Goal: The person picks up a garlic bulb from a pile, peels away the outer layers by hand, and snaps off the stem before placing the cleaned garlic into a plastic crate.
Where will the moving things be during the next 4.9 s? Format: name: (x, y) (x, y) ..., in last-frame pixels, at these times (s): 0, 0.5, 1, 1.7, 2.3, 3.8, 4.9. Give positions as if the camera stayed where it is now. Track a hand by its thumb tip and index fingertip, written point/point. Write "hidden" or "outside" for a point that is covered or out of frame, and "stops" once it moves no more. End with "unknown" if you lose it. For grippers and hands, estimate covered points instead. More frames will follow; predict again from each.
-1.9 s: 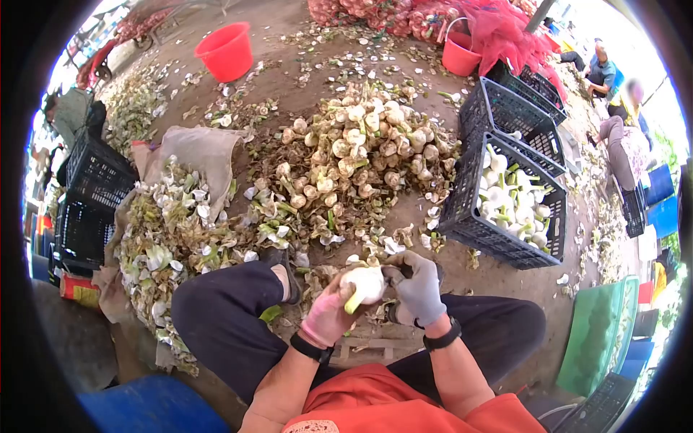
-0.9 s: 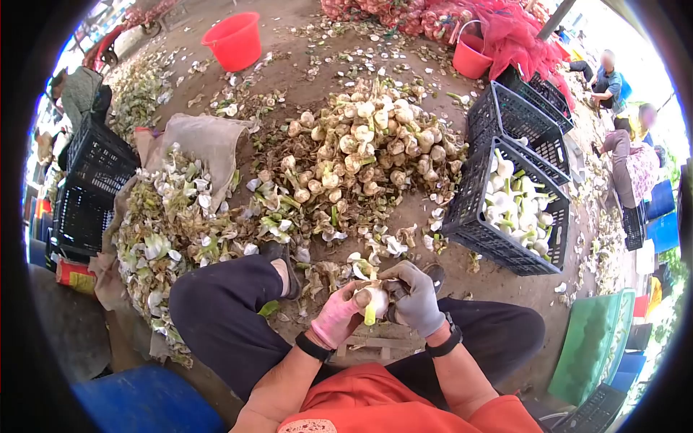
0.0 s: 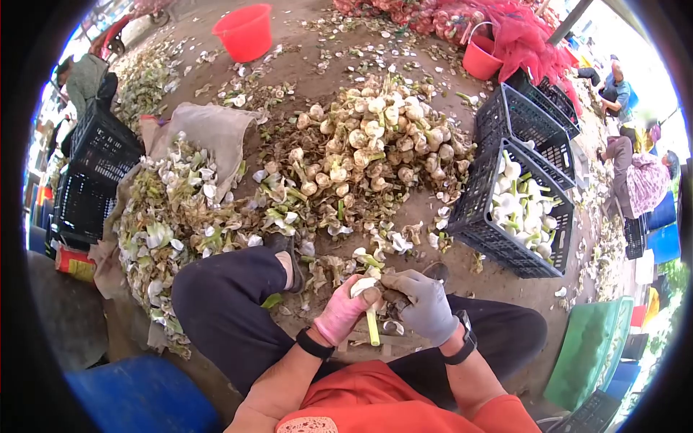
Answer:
garlic bulb with long pale stem: (366, 290) (379, 300) (369, 292) (388, 318) (369, 309) (372, 290) (371, 292)
left hand: (376, 292)/(376, 280) (387, 312)/(390, 290) (378, 299)/(376, 279) (395, 342)/(399, 313) (389, 329)/(380, 306) (380, 310)/(376, 276) (355, 276)/(382, 278)
right hand: (390, 295)/(386, 280) (401, 294)/(399, 284) (392, 296)/(388, 276) (407, 291)/(402, 283) (391, 312)/(389, 304) (401, 291)/(394, 281) (387, 299)/(382, 280)

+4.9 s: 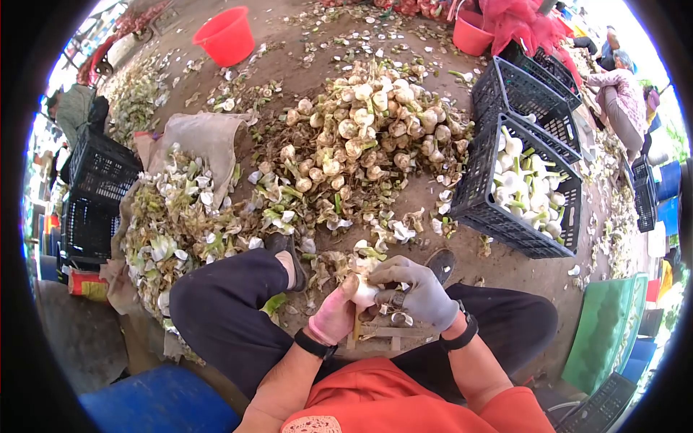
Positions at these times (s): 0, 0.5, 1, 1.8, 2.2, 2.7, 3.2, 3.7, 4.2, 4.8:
garlic bulb with long pale stem: (364, 290) (354, 285) (508, 194) hidden hidden hidden hidden hidden hidden hidden
garlic bulb with yellow-green stem: hidden hidden hidden hidden hidden (322, 301) (338, 274) (348, 279) (341, 279) (363, 294)
left hand: (345, 275)/(376, 275) (334, 269)/(361, 268) (319, 260)/(319, 247) (315, 260)/(310, 248) (290, 271)/(284, 257) (295, 268)/(287, 258) (353, 288)/(331, 255) (360, 295)/(339, 259) (321, 268)/(343, 263) (370, 311)/(361, 265)
right hand: (381, 297)/(373, 278) (396, 278)/(393, 261) (507, 214)/(497, 200) (355, 303)/(350, 288) (323, 318)/(311, 309) (319, 304)/(317, 295) (350, 258)/(349, 243) (361, 272)/(357, 261) (377, 275)/(370, 259) (407, 251)/(402, 227)

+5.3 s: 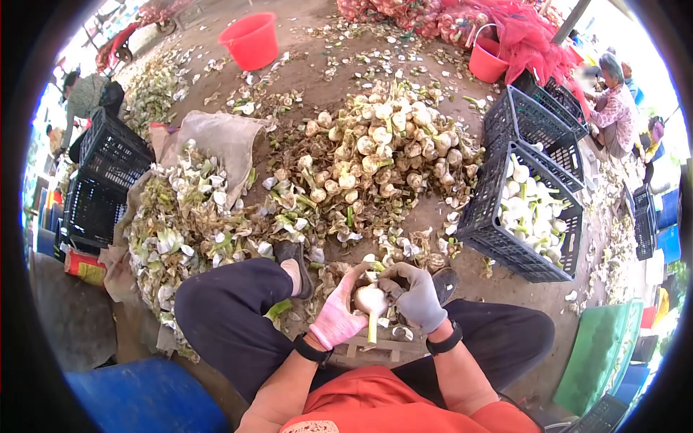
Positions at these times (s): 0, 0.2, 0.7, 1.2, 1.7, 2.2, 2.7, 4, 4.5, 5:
garlic bulb with yellow-green stem: (371, 299) (388, 314) (407, 260) hidden hidden hidden hidden hidden hidden hidden
garlic bulb with green stem: (388, 189) (388, 189) (388, 189) (388, 189) (383, 232) (366, 267) (367, 279) (371, 286) (379, 282) (364, 289)
left hand: (382, 316)/(370, 265) (386, 330)/(382, 272) (381, 290)/(372, 261) (382, 278)/(374, 264) (367, 268)/(359, 256) (375, 281)/(361, 258) (369, 294)/(364, 268) (378, 300)/(373, 272) (381, 298)/(378, 263) (368, 282)/(364, 268)
right hand: (382, 284)/(380, 276) (398, 278)/(393, 266) (414, 272)/(413, 249) (423, 192)/(426, 179) (384, 239)/(389, 226) (377, 263)/(378, 244) (380, 269)/(374, 258) (396, 276)/(394, 266) (393, 282)/(390, 266) (379, 285)/(379, 286)

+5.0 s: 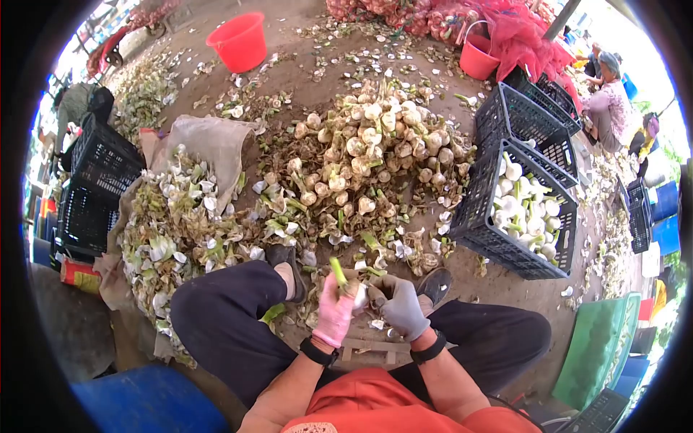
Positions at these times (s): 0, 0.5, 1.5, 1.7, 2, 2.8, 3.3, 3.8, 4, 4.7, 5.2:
garlic bulb with green stem: (355, 294) (331, 282) (390, 255) (516, 143) hidden hidden hidden hidden hidden hidden hidden
garlic bulb with green stem: hidden hidden hidden hidden hidden (353, 277) (344, 274) (364, 286) stops
left hand: (359, 287)/(355, 273) (307, 267)/(319, 256) (376, 268)/(363, 241) (358, 269)/(350, 251) (359, 269)/(358, 262) (354, 291)/(351, 259) (346, 281)/(339, 260) (367, 297)/(360, 269) (369, 301)/(367, 274) (353, 281)/(368, 268) (375, 297)/(364, 261)
right hand: (370, 289)/(370, 291) (371, 299)/(368, 291) (383, 261)/(379, 256) (505, 163)/(498, 155) (390, 198)/(388, 185) (363, 259)/(361, 249) (369, 282)/(364, 263) (384, 261)/(388, 249) (395, 257)/(395, 235) (383, 279)/(383, 272) (387, 278)/(385, 259)

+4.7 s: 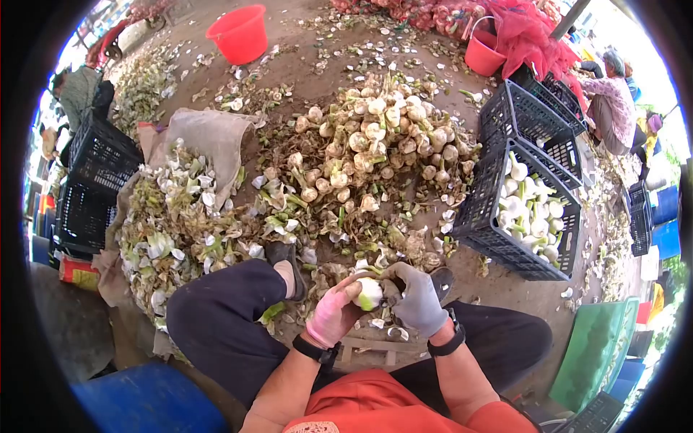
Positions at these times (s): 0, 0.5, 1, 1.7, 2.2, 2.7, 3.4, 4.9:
garlic bulb with green stem: (367, 292) (372, 292) (378, 267) hidden hidden hidden hidden hidden
garlic bulb with short stem: (368, 202) (368, 202) (368, 202) (367, 213) (350, 274) (353, 282) (367, 235) (465, 173)
left hand: (356, 285)/(371, 271) (378, 302)/(366, 264) (383, 290)/(364, 257) (360, 274)/(351, 257) (359, 285)/(344, 254) (363, 295)/(346, 271) (359, 304)/(375, 276) (361, 276)/(349, 256)
right hand: (387, 283)/(387, 276) (391, 282)/(389, 262) (399, 252)/(378, 254) (365, 220)/(362, 206) (361, 266)/(361, 253) (369, 275)/(368, 274) (386, 250)/(387, 235) (482, 168)/(465, 164)

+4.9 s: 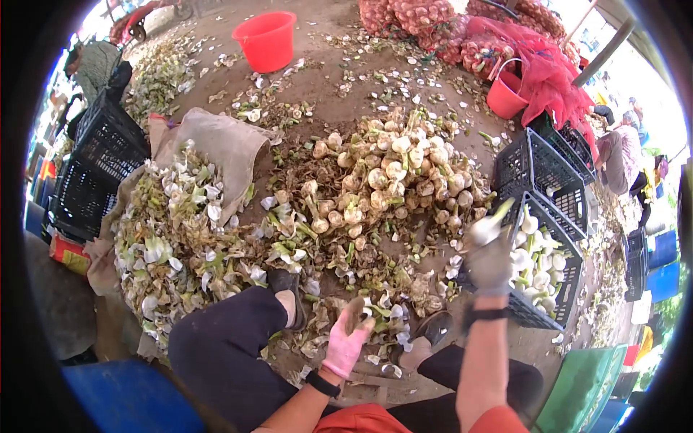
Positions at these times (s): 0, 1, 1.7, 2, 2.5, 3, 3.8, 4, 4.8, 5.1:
garlic bulb with long green stem: hidden (358, 282) (369, 327) (371, 328) (356, 338) (367, 338) (381, 343) (380, 346) (386, 365) (375, 340)
left hand: (371, 323)/(360, 300) (355, 315)/(335, 274) (374, 342)/(359, 310) (379, 345)/(363, 311) (341, 322)/(351, 320) (379, 351)/(366, 322) (379, 354)/(384, 328) (372, 347)/(388, 331) (377, 367)/(394, 351) (385, 352)/(376, 328)
right hand: (502, 228)/(487, 222) (374, 280)/(372, 270) (386, 321)/(383, 301) (390, 329)/(389, 305) (388, 347)/(388, 331) (394, 336)/(392, 322) (403, 344)/(400, 333) (405, 342)/(402, 333) (392, 340)/(389, 334) (395, 337)/(384, 321)

